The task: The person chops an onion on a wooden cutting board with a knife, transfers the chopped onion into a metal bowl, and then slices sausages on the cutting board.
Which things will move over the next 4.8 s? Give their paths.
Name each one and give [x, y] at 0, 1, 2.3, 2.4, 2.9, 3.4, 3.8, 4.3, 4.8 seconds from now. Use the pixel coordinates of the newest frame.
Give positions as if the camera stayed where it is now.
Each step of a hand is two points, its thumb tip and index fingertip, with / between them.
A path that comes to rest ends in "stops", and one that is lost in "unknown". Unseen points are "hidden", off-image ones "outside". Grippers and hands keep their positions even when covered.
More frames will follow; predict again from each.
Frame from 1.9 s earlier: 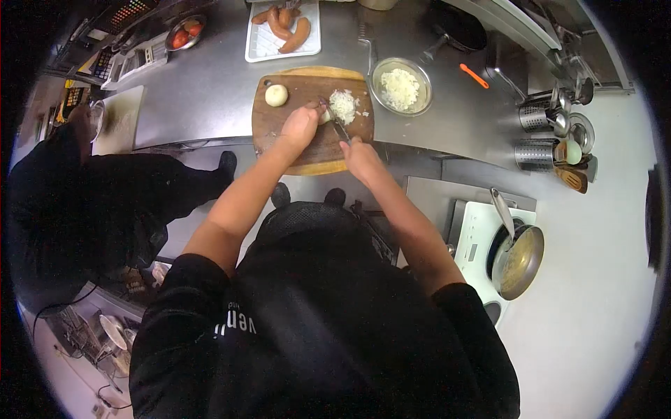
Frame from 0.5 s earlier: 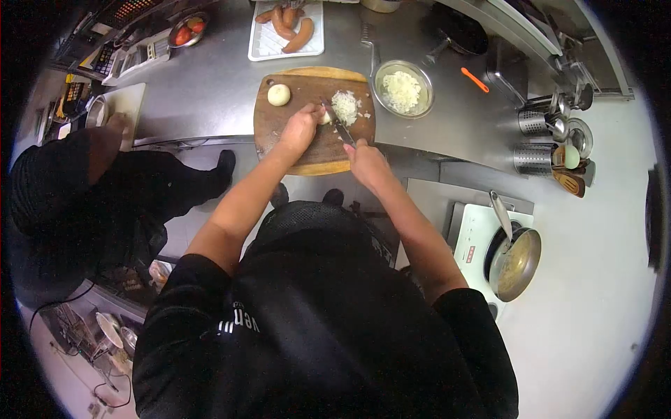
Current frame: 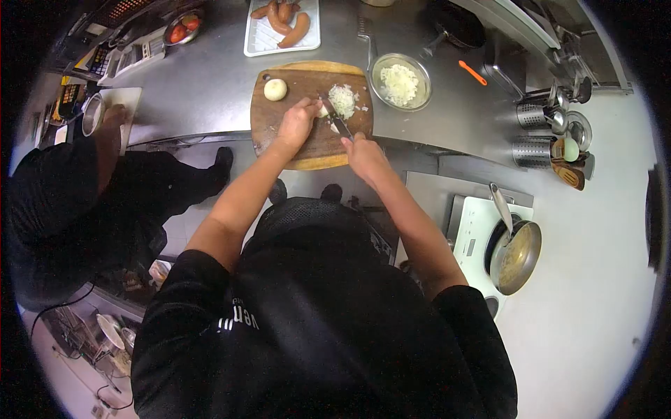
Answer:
kitchen knife: [338, 122] [335, 119] [332, 123] [331, 122] [330, 122] [333, 123] [330, 123] [328, 126] [355, 98]
left hand: [315, 112]/[320, 104] [316, 110]/[318, 108] [315, 112]/[318, 110] [314, 112]/[317, 110] [313, 113]/[317, 111] [314, 113]/[316, 110] [311, 115]/[315, 110] [313, 114]/[314, 111] [332, 110]/[330, 94]
right hand: [346, 138]/[358, 145] [343, 139]/[354, 144] [340, 141]/[351, 150] [334, 139]/[344, 146] [334, 141]/[346, 147] [339, 143]/[352, 148] [338, 141]/[351, 147] [330, 143]/[342, 150] [359, 120]/[368, 129]

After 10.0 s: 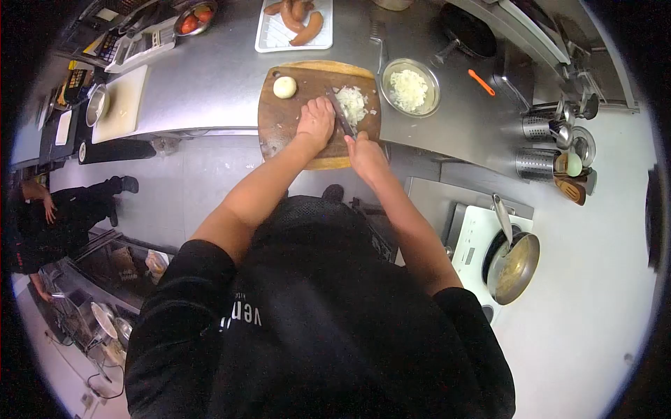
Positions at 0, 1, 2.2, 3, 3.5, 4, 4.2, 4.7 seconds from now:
right hand: [348, 136]/[360, 143] [346, 139]/[357, 144] [342, 137]/[354, 143] [343, 139]/[354, 143] [345, 137]/[355, 142] [340, 125]/[350, 130] [344, 138]/[355, 143] [339, 133]/[350, 138]

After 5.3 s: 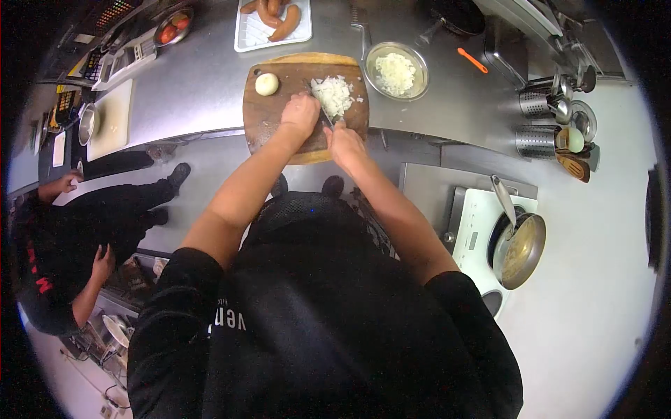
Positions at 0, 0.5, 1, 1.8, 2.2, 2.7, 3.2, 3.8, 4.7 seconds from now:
kitchen knife: [324, 113] [325, 115] [319, 102] [325, 119] [320, 109] [325, 117] [321, 119] [313, 123] [332, 138]
wooden cutting board: [305, 108] [305, 108] [305, 108] [305, 108] [305, 108] [305, 108] [305, 108] [307, 108] [291, 112]
left hand: [308, 108]/[305, 105] [308, 108]/[306, 106] [305, 105]/[303, 106] [303, 104]/[301, 103] [303, 105]/[302, 106] [301, 96]/[298, 98] [294, 99]/[294, 101] [263, 123]/[253, 122] [243, 139]/[255, 135]
right hand: [326, 129]/[339, 132] [329, 132]/[342, 135] [324, 121]/[335, 125] [330, 135]/[342, 138] [324, 129]/[335, 132] [328, 136]/[340, 137] [328, 137]/[341, 142] [324, 139]/[336, 144] [362, 161]/[368, 147]

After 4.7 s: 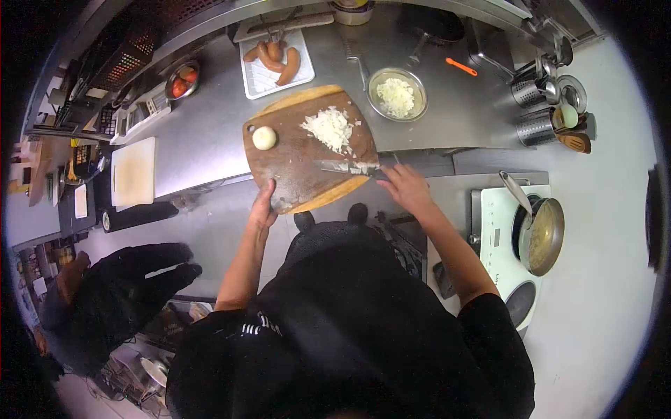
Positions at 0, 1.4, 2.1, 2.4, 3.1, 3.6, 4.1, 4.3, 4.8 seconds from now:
kitchen knife: [352, 168] [412, 105] [391, 117] [403, 100] [409, 101] [416, 113] [414, 102] [411, 112] [437, 119]
wooden cutting board: [309, 149] [339, 128] [345, 139] [332, 145] [320, 140] stops
pile of chopped onion: [330, 129] [366, 95] [383, 100] [399, 95] [399, 95] [399, 95] [399, 95] [399, 95] hidden
left hand: [270, 179]/[280, 174] [294, 148]/[304, 145] [300, 156]/[308, 153] [285, 165]/[293, 161] [280, 161]/[282, 166] [374, 125]/[373, 131] [387, 115]/[391, 118] stops
right hand: [382, 184]/[385, 170] [433, 130]/[438, 127] [407, 135]/[414, 127] [421, 119]/[429, 116] [426, 116]/[433, 122] [434, 131]/[439, 137] [430, 119]/[435, 126] [428, 129]/[432, 136] [448, 142]/[452, 129]

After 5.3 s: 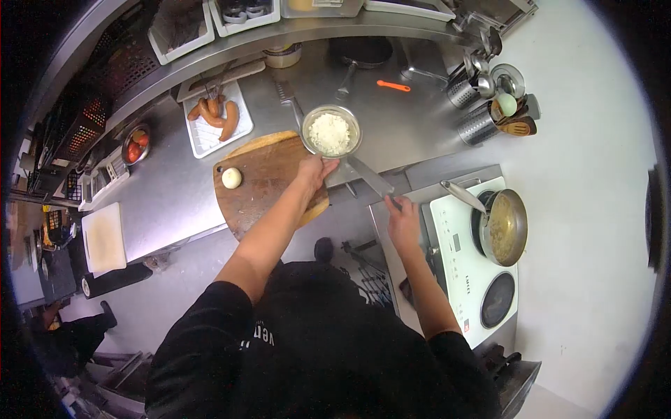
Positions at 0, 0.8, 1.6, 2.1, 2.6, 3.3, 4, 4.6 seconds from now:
kitchen knife: [372, 179] [366, 182] [354, 191] [364, 146] [296, 156] [226, 173] [233, 160] hidden
wooden cutting board: [269, 184] [269, 184] [269, 184] [269, 184] [269, 184] [269, 184] [223, 200] [182, 212]
whole peeled onion: [232, 177] [232, 177] [232, 177] [232, 177] [210, 190] [118, 167] [123, 143] hidden
left hand: [320, 152]/[327, 154] [329, 169]/[329, 168] [345, 170]/[349, 164] [316, 145]/[319, 122] [229, 189]/[215, 172] [138, 166]/[122, 160] [184, 185]/[176, 172] [184, 251]/[160, 245]
right hand: [395, 215]/[388, 197] [366, 215]/[375, 198] [362, 222]/[365, 208] [373, 179]/[378, 159] [306, 180]/[314, 168] [233, 194]/[242, 184] [240, 184]/[245, 184] [209, 215]/[212, 199]

